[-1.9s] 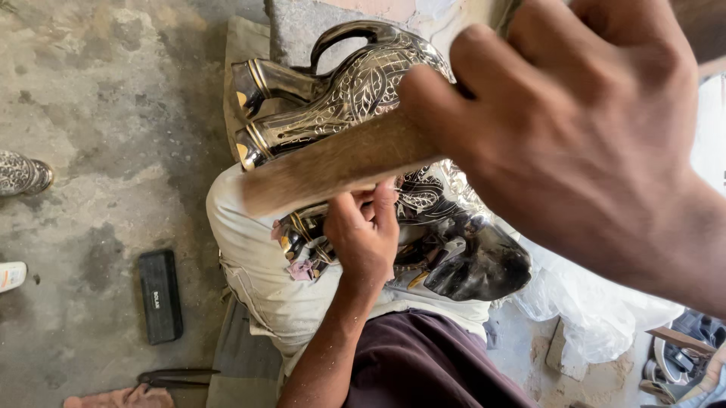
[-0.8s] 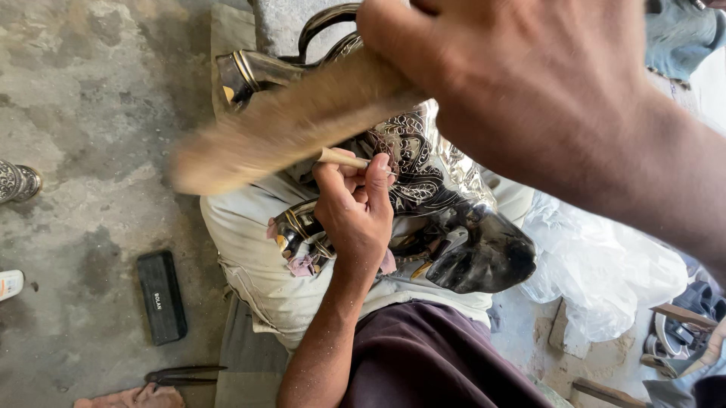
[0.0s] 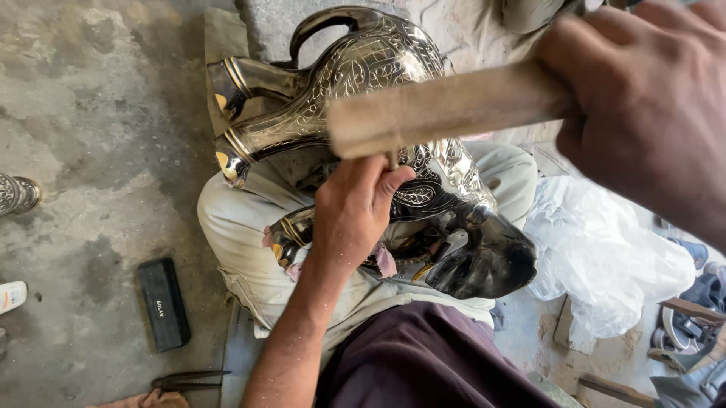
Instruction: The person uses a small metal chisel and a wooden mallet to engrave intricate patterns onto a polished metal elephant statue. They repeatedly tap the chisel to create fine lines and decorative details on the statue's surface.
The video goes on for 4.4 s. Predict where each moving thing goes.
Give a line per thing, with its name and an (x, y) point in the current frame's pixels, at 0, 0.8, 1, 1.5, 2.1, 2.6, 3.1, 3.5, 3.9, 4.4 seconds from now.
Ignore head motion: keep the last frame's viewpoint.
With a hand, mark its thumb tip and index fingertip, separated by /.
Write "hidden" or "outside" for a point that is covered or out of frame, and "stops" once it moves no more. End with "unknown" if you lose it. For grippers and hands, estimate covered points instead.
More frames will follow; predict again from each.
wooden mallet stick: (510, 95) (579, 80) (531, 90) (398, 119) (541, 92) (597, 114) (455, 99) (501, 77) (458, 112) (565, 155)
small wooden-handled chisel: (392, 160) (330, 161) (346, 173) (352, 175) (390, 157) (435, 156) (372, 166) (348, 175) (399, 169) (460, 162)
left hand: (413, 171)/(394, 161) (367, 149)/(342, 154) (382, 167)/(359, 174) (379, 167)/(352, 164) (414, 171)/(395, 157) (410, 171)/(438, 138) (397, 167)/(372, 177) (383, 169)/(356, 174) (387, 177)/(366, 181) (431, 167)/(468, 143)
right hand: (565, 81)/(559, 66) (588, 121)/(606, 88) (582, 98)/(590, 83) (444, 77)/(449, 56) (596, 106)/(593, 78) (596, 134)/(601, 118) (571, 106)/(547, 69) (564, 85)/(543, 61) (546, 86)/(505, 50) (608, 153)/(615, 143)

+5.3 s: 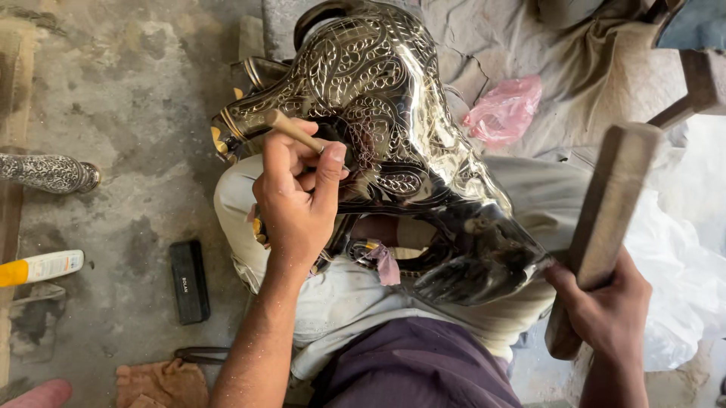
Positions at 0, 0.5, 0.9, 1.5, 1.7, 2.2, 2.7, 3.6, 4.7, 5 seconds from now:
wooden mallet stick: (599, 232) (618, 245) (637, 170) (431, 157) (410, 154) (332, 187) (349, 219) (412, 166) (516, 118) (358, 207)
small wooden-handled chisel: (304, 138) (296, 156) (365, 176) hidden hidden hidden hidden hidden (354, 199) hidden
engraved metal elephant statue: (391, 147) (403, 163) (389, 156) stops
left hand: (337, 147)/(316, 131) (323, 163)/(309, 148) (392, 186)/(372, 168) (385, 184)/(378, 174) (361, 186)/(353, 175) (371, 195)/(351, 195) (379, 202)/(361, 197) (385, 188)/(373, 184) (386, 190)/(363, 189) (391, 194)/(367, 190)
right hand: (554, 268)/(573, 253) (562, 269)/(581, 267) (561, 256)/(610, 201) (505, 150)/(489, 115) (491, 139)/(462, 116) (343, 149)/(326, 103) (437, 189)/(408, 144) (510, 153)/(474, 108) (575, 115)/(569, 110) (459, 144)/(455, 131)

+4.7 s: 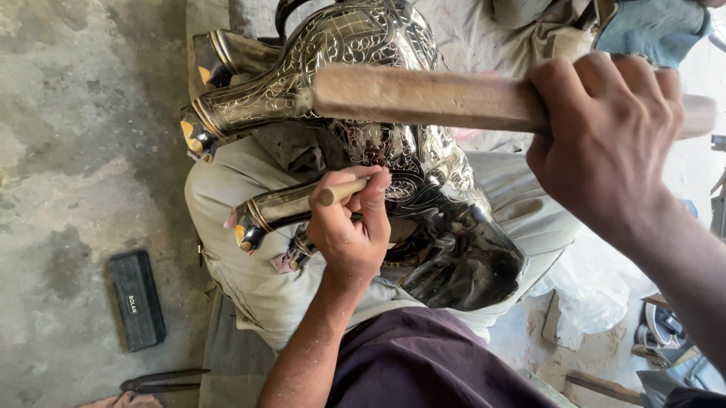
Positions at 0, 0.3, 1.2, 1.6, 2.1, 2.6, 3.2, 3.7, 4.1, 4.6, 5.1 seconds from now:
wooden mallet stick: (505, 104) (367, 197) (523, 200) (489, 176) (492, 125) (586, 151) (453, 177) (422, 182) (357, 224) (517, 96) (433, 174)
small wooden-handled chisel: (347, 189) hidden hidden hidden (448, 155) (453, 166) (404, 172) (366, 177) (337, 181) (370, 166) hidden
left hand: (381, 179)/(357, 178) (384, 183)/(362, 180) (408, 187)/(439, 163) (408, 177)/(426, 165) (425, 163)/(446, 142) (410, 161)/(448, 149) (359, 190)/(349, 175) (379, 193)/(355, 174) (364, 199)/(350, 192) (397, 170)/(377, 151) (378, 189)/(365, 167)
right hand: (561, 102)/(557, 97) (476, 127)/(476, 113) (514, 173)/(545, 148) (520, 159)/(543, 141) (513, 167)/(545, 148) (538, 185)/(563, 168) (514, 172)/(506, 118) (466, 159)/(445, 84) (489, 160)/(449, 124) (567, 101)/(564, 61) (508, 125)/(498, 105)

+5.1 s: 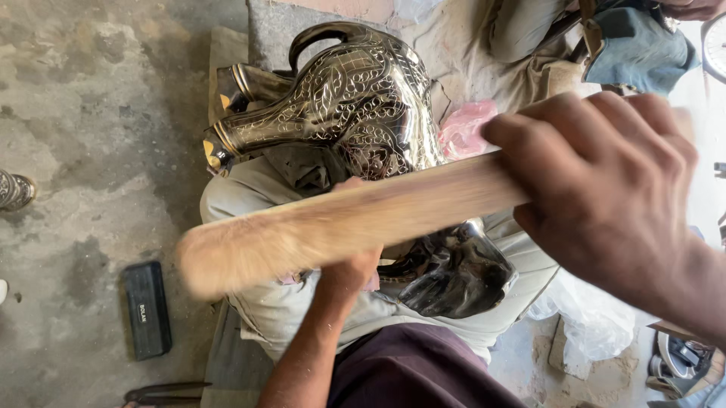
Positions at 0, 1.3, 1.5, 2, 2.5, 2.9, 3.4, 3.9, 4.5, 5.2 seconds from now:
wooden mallet stick: (437, 198) (397, 201) (415, 211) (556, 138) (492, 125) (425, 180) (532, 175) (617, 130) (478, 174) (451, 168)
small wooden-handled chisel: hidden hidden hidden (450, 184) (373, 204) (401, 199) (438, 192) (476, 185) hidden hidden
left hand: (385, 211)/(372, 190) (376, 216)/(363, 197) (393, 216)/(380, 198) (408, 188)/(440, 177) (404, 199)/(382, 199) (387, 205)/(385, 188) (439, 187)/(455, 183) (449, 198)/(465, 174) (395, 198)/(397, 180) (390, 196)/(375, 193)
right hand: (505, 154)/(495, 136) (500, 148)/(475, 130) (525, 171)/(494, 145) (546, 173)/(563, 151) (531, 107)/(526, 105) (533, 148)/(530, 137) (544, 159)/(561, 154) (529, 163)/(542, 161) (556, 165)/(557, 139) (506, 152)/(493, 125)

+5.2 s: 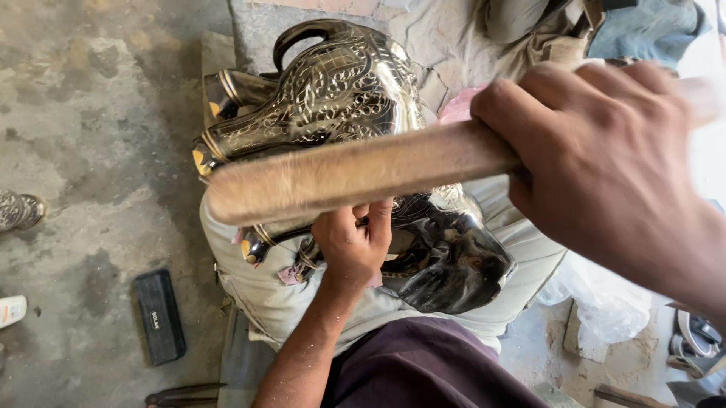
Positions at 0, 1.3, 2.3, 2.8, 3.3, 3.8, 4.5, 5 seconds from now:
wooden mallet stick: (442, 154) (457, 180) (470, 149) (471, 118) (472, 138) (592, 162) (493, 143) (517, 124)
small wooden-handled chisel: hidden hidden hidden (372, 193) (423, 192) (473, 190) (393, 178) (438, 167)
left hand: (388, 186)/(372, 183) (386, 199)/(365, 192) (400, 192)/(388, 190) (404, 190)/(387, 191) (431, 186)/(422, 163) (436, 180)/(472, 171) (420, 183)/(405, 179) (449, 191)/(445, 157)
right hand: (500, 134)/(483, 106) (502, 166)/(507, 138) (525, 122)/(524, 99) (533, 104)/(524, 85) (558, 147)/(565, 125) (517, 225)/(533, 217) (526, 163)/(548, 155) (543, 185)/(580, 156)

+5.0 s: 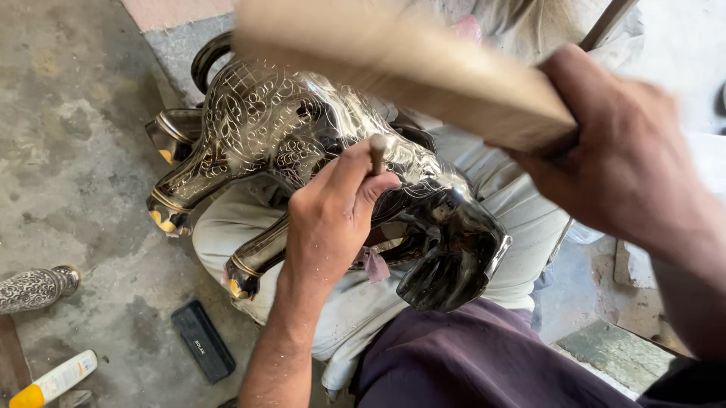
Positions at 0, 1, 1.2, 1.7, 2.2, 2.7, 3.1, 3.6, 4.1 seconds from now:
wooden mallet stick: (454, 79) (534, 157) (520, 177) (505, 92) (335, 117) (460, 63) (437, 117) (440, 95) (409, 122)
small wooden-handled chisel: (377, 156) (444, 161) (452, 176) (367, 159) (365, 162) (364, 165) (370, 171) (347, 169) (352, 176)
left hand: (396, 178)/(381, 143) (414, 177)/(419, 152) (407, 177)/(434, 160) (383, 181)/(366, 154) (349, 183)/(334, 172) (382, 183)/(362, 145) (386, 185)/(370, 151) (371, 178)/(354, 177) (373, 184)/(352, 185)
right hand: (503, 142)/(537, 97) (534, 222)/(572, 201) (521, 222)/(561, 208) (490, 165)/(539, 121) (475, 127)/(460, 85) (489, 105)/(502, 54) (507, 135)/(505, 72) (518, 105)/(522, 78) (492, 107)/(495, 89)

